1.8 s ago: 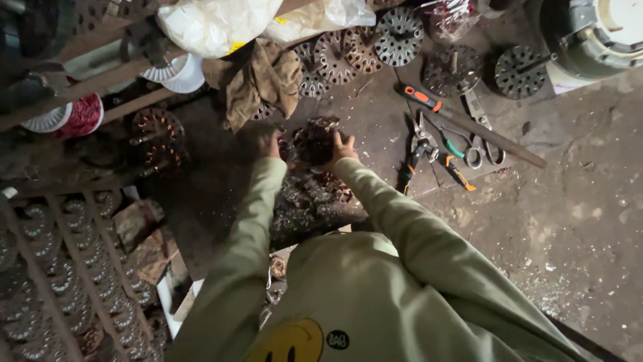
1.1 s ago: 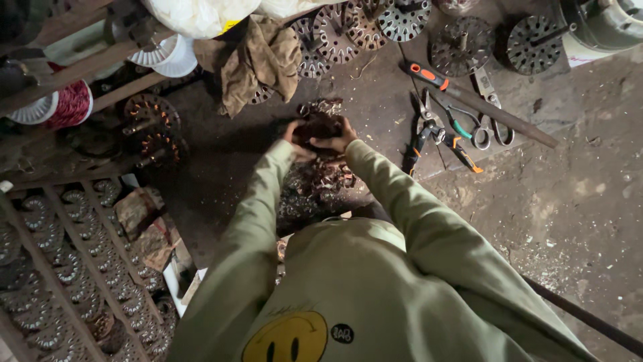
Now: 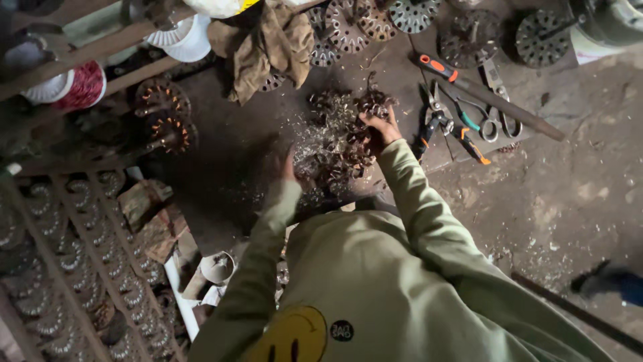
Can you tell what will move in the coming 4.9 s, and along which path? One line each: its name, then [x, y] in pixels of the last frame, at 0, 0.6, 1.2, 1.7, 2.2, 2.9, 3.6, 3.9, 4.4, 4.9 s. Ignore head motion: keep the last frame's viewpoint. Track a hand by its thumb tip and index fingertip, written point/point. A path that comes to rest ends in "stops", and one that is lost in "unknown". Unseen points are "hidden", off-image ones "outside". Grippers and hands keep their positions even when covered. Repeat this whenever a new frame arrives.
large clump of scrap copper wire: [374, 113] [415, 130] [423, 151] [424, 149] [433, 151] [471, 173] [628, 253] outside outside outside
medium clump of scrap copper wire: [334, 141] [336, 119] [335, 133] [337, 133] [334, 127] [359, 114] [501, 113] [589, 112] outside outside
left hand: [311, 182]/[292, 144] [332, 150]/[328, 94] [357, 165]/[348, 107] [343, 150]/[349, 122] [345, 127]/[351, 112] [368, 109]/[375, 94] [508, 105]/[515, 91] [594, 109]/[602, 95] outside outside
right hand: [364, 115]/[382, 99] [411, 131]/[422, 113] [422, 155]/[432, 133] [423, 150]/[436, 129] [430, 154]/[441, 140] [481, 170]/[477, 162] outside outside outside outside

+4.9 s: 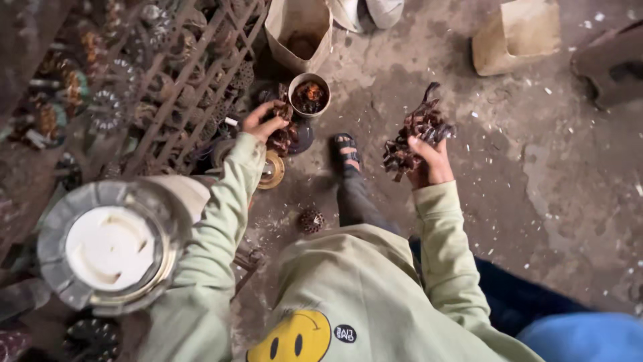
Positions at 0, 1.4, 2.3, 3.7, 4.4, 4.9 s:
large clump of scrap copper wire: [416, 136] [304, 105] [304, 105] hidden hidden hidden
left hand: [283, 117]/[282, 101] [263, 180]/[260, 187] [439, 207]/[440, 213] outside outside outside
right hand: [413, 141]/[423, 119] [331, 99]/[332, 99] [295, 45]/[296, 45] outside outside outside

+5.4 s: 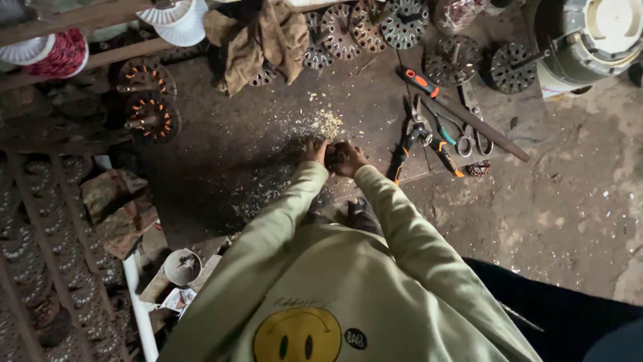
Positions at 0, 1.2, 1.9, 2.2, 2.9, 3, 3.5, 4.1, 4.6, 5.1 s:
small handful of copper wire scraps: [335, 155] [366, 118] [500, 145] [593, 187] outside outside outside outside outside outside
left hand: [335, 169]/[334, 133] [370, 130]/[375, 100] [476, 131]/[490, 119] [545, 163]/[560, 147] [640, 175]/outside outside outside [543, 159]/[530, 159] [575, 145]/[557, 142] [641, 230]/[628, 230]
right hand: [321, 168]/[324, 138] [385, 102]/[366, 109] [507, 120]/[491, 114] [585, 164]/[561, 172] outside/[636, 162] outside outside outside outside outside

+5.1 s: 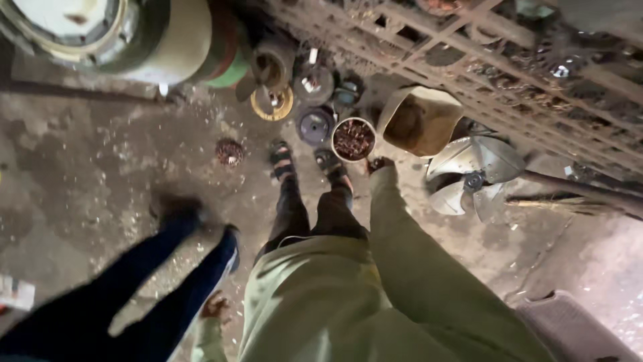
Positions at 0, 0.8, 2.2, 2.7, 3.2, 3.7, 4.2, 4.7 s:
left hand: [211, 288]/[221, 284] [273, 352]/[265, 345] [28, 245]/[1, 221] outside outside outside outside outside
right hand: [386, 142]/[382, 147] [394, 138]/[382, 151] [145, 157]/[151, 152] outside/[3, 110] outside outside outside outside

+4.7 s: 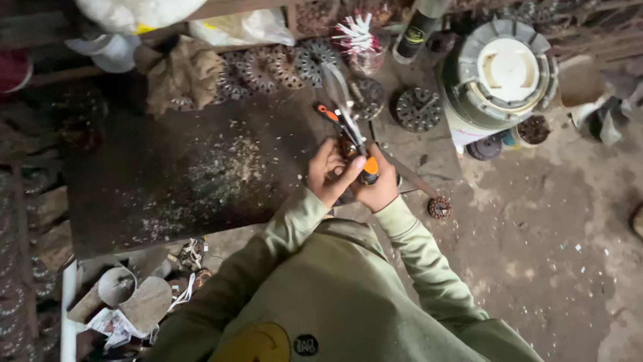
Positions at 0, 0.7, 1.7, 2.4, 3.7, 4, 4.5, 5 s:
tin snips with black and orange handles: [354, 136] [376, 142] [384, 166] [375, 154] stops
brown cloth rag: [183, 75] [183, 75] [183, 75] [160, 63] [216, 215] [237, 193] [284, 107] [201, 211]
left hand: [359, 162]/[351, 146] [356, 155]/[353, 129] [247, 131]/[218, 110] [132, 64]/[102, 56] [188, 311]/[184, 301] [191, 330]/[188, 319] [224, 361]/[222, 352] [242, 339]/[234, 337]
right hand: [340, 175]/[353, 147] [335, 206]/[343, 196] [401, 181]/[410, 171] [370, 163]/[379, 151] [221, 223]/[219, 210] [255, 179]/[246, 154] [279, 107]/[291, 88] [216, 214]/[199, 193]

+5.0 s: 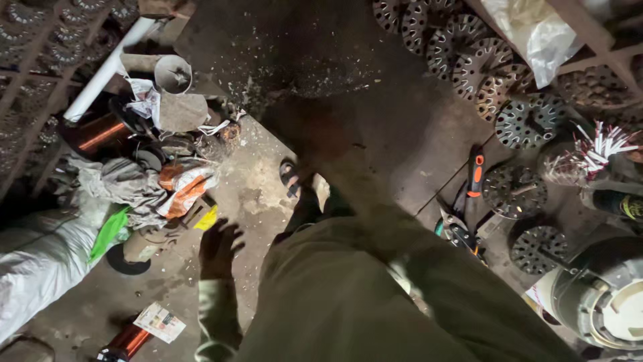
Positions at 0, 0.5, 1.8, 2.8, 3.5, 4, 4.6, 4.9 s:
brown cloth rag: [299, 126] [278, 161] [405, 73] [351, 47] [298, 29] [305, 42] [249, 17] [194, 66]
left hand: [229, 231]/[224, 220] [234, 205]/[232, 193] [202, 251]/[203, 244] [193, 269]/[196, 262] [200, 253]/[203, 248] [196, 271]/[196, 269] [186, 233]/[185, 233] [164, 186]/[163, 183]
right hand: [306, 137]/[311, 105] [271, 178]/[266, 151] [404, 68]/[425, 56] [351, 55]/[370, 40] [281, 44]/[292, 25] [285, 63]/[291, 41] [222, 46]/[227, 24] [191, 81]/[191, 58]

